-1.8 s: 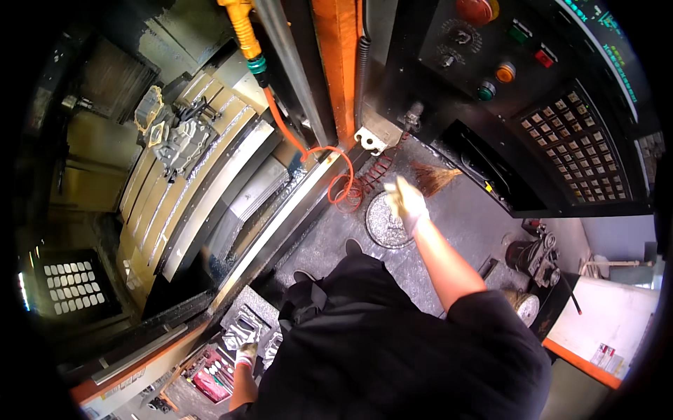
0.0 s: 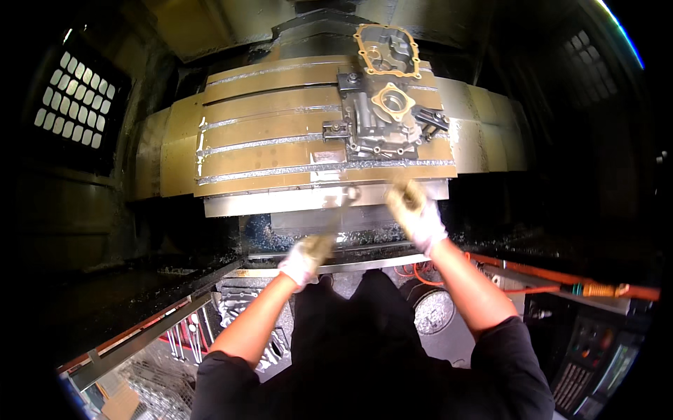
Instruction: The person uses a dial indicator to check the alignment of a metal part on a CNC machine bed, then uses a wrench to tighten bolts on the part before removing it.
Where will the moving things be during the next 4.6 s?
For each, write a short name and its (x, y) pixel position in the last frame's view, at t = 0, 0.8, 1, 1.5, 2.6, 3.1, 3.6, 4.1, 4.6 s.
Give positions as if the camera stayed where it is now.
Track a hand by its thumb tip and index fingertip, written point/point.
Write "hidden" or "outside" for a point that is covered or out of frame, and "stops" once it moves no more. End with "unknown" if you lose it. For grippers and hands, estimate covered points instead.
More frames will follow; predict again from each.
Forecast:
silver ring wrench: (336, 218) (320, 145) (320, 199) (298, 353) (205, 333) (215, 337) (249, 368) (286, 400) (290, 394)
left hand: (333, 241)/(332, 248) (312, 149)/(297, 164) (314, 205)/(309, 222) (310, 359)/(310, 362) (211, 347)/(205, 343) (216, 344)/(213, 342) (253, 369)/(261, 373) (290, 397)/(296, 398) (295, 391)/(301, 391)
right hand: (388, 194)/(391, 179) (373, 109)/(380, 83) (376, 103)/(382, 81) (375, 94)/(384, 71) (270, 338)/(272, 333) (280, 341)/(282, 336) (236, 353)/(243, 352) (204, 323)/(210, 328) (202, 336)/(205, 341)

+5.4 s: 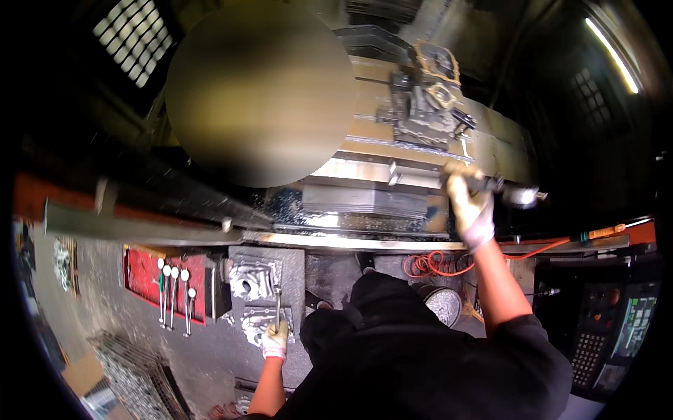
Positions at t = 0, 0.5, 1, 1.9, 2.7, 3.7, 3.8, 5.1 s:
silver ring wrench: (278, 311) (289, 330) (293, 325) (300, 330) (301, 329) (306, 331) (305, 333) (339, 387)
long dial bore gauge: (463, 183) (485, 88) (463, 71) (462, 66) (465, 67) (438, 101) (425, 116) (207, 300)
left hand: (285, 324)/(284, 336) (299, 338)/(302, 348) (304, 336)/(308, 347) (310, 340)/(315, 348) (312, 339)/(318, 348) (319, 340)/(320, 349) (320, 343)/(322, 350) (347, 390)/(356, 391)
right hand: (447, 182)/(447, 170) (473, 88)/(472, 84) (453, 71)/(455, 71) (451, 66)/(455, 64) (453, 66)/(455, 66) (450, 83)/(440, 84) (425, 110)/(417, 110) (208, 285)/(212, 294)

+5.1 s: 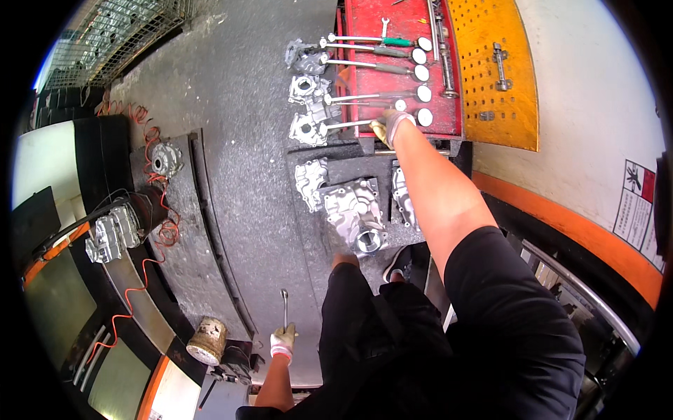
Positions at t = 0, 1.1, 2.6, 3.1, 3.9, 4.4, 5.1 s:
silver ring wrench: (285, 312) (276, 303) (358, 267) (388, 293) (405, 314) (401, 315) (376, 301)
small dial bore gauge: (373, 104) (373, 104) (544, 366) (546, 380) (554, 355) (558, 351) (559, 350)
left hand: (291, 325)/(294, 334) (284, 316)/(288, 327) (356, 287)/(340, 281) (379, 306)/(368, 315) (398, 324)/(386, 337) (396, 326)/(381, 337) (369, 312)/(359, 325)
right hand: (386, 112)/(375, 120) (364, 103)/(361, 105) (539, 356)/(539, 349) (547, 376)/(549, 370) (554, 350)/(553, 346) (559, 345)/(556, 343) (559, 344)/(556, 343)

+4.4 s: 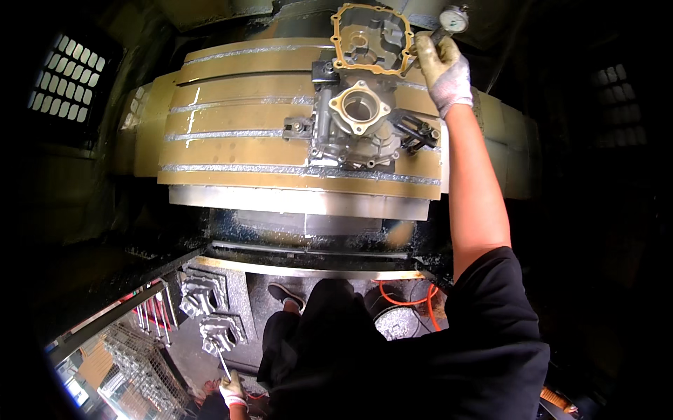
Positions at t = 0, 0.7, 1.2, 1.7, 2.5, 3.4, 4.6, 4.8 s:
silver ring wrench: (224, 364) (224, 365) (228, 365) (245, 372) (297, 390) (276, 392) (271, 387) (258, 381)
small dial bore gauge: (432, 40) (430, 38) (453, 25) (214, 308) (162, 316) stops
long dial bore gauge: (155, 317) (155, 317) (155, 317) (155, 317) (155, 317) (157, 308) (138, 363) (133, 379)
left hand: (232, 370)/(238, 380) (232, 371)/(236, 380) (237, 373)/(240, 381) (258, 380)/(266, 384) (302, 394)/(311, 396) (282, 396)/(287, 399) (277, 392)/(287, 393) (266, 388)/(275, 389)
right hand: (418, 40)/(423, 44) (416, 39)/(423, 44) (435, 31)/(430, 27) (231, 307)/(230, 302) (165, 309)/(167, 316) (161, 297)/(166, 307) (145, 355)/(148, 354) (142, 366)/(145, 365)

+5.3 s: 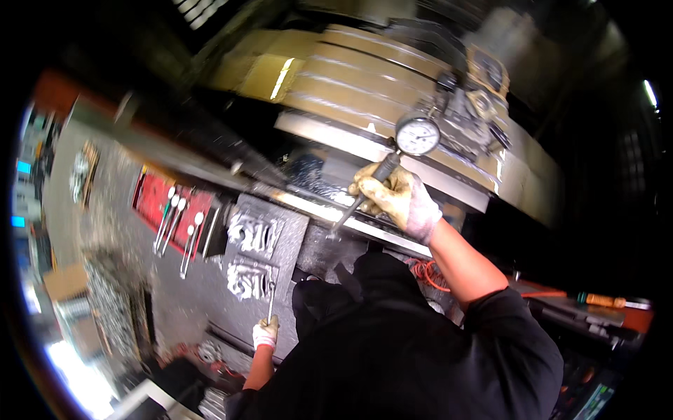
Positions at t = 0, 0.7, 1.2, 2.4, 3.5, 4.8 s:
silver ring wrench: (270, 303) (282, 247) (272, 267) (274, 272) (293, 329) (304, 359)
long dial bore gauge: (379, 178) (527, 98) (518, 84) (514, 78) (299, 237) (182, 236)
left hand: (274, 317)/(273, 324) (282, 260)/(276, 270) (274, 281)/(270, 290) (276, 284)/(275, 294) (304, 338)/(309, 346) (312, 363)/(318, 366)
right hand: (364, 183)/(359, 182) (517, 96)/(516, 94) (512, 83)/(510, 83) (505, 74)/(506, 76) (321, 234)/(322, 225) (192, 223)/(193, 234)

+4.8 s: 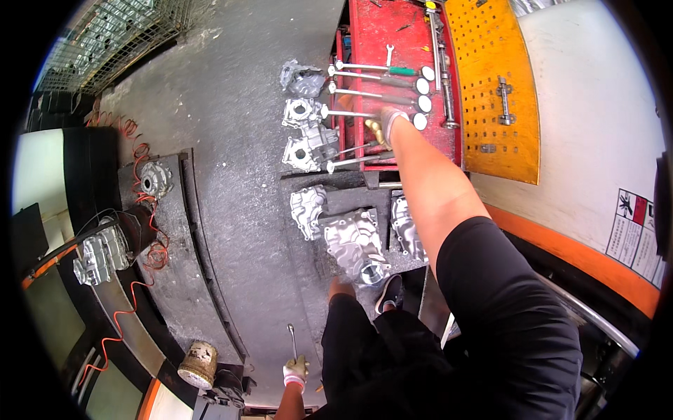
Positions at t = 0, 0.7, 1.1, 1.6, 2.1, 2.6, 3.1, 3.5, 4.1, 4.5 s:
silver ring wrench: (293, 344) (294, 345) (295, 325) (364, 313) (518, 315) (550, 300) (545, 306) stops
long dial bore gauge: (381, 97) (387, 95) (432, 195) (520, 364) (532, 392) (559, 378) (572, 340) (575, 332) (573, 336) (574, 339)
left hand: (302, 357)/(307, 365) (304, 357)/(309, 364) (302, 342)/(305, 350) (362, 329)/(344, 322) (514, 320)/(510, 315) (546, 302)/(544, 297) (541, 307)/(543, 302) stops
right hand: (380, 110)/(368, 121) (400, 86)/(391, 90) (430, 159)/(419, 168) (503, 344)/(503, 338) (525, 385)/(524, 380) (562, 380)/(560, 377) (573, 332)/(570, 334) (575, 325)/(571, 326) (573, 329)/(569, 330) (572, 332)/(568, 333)

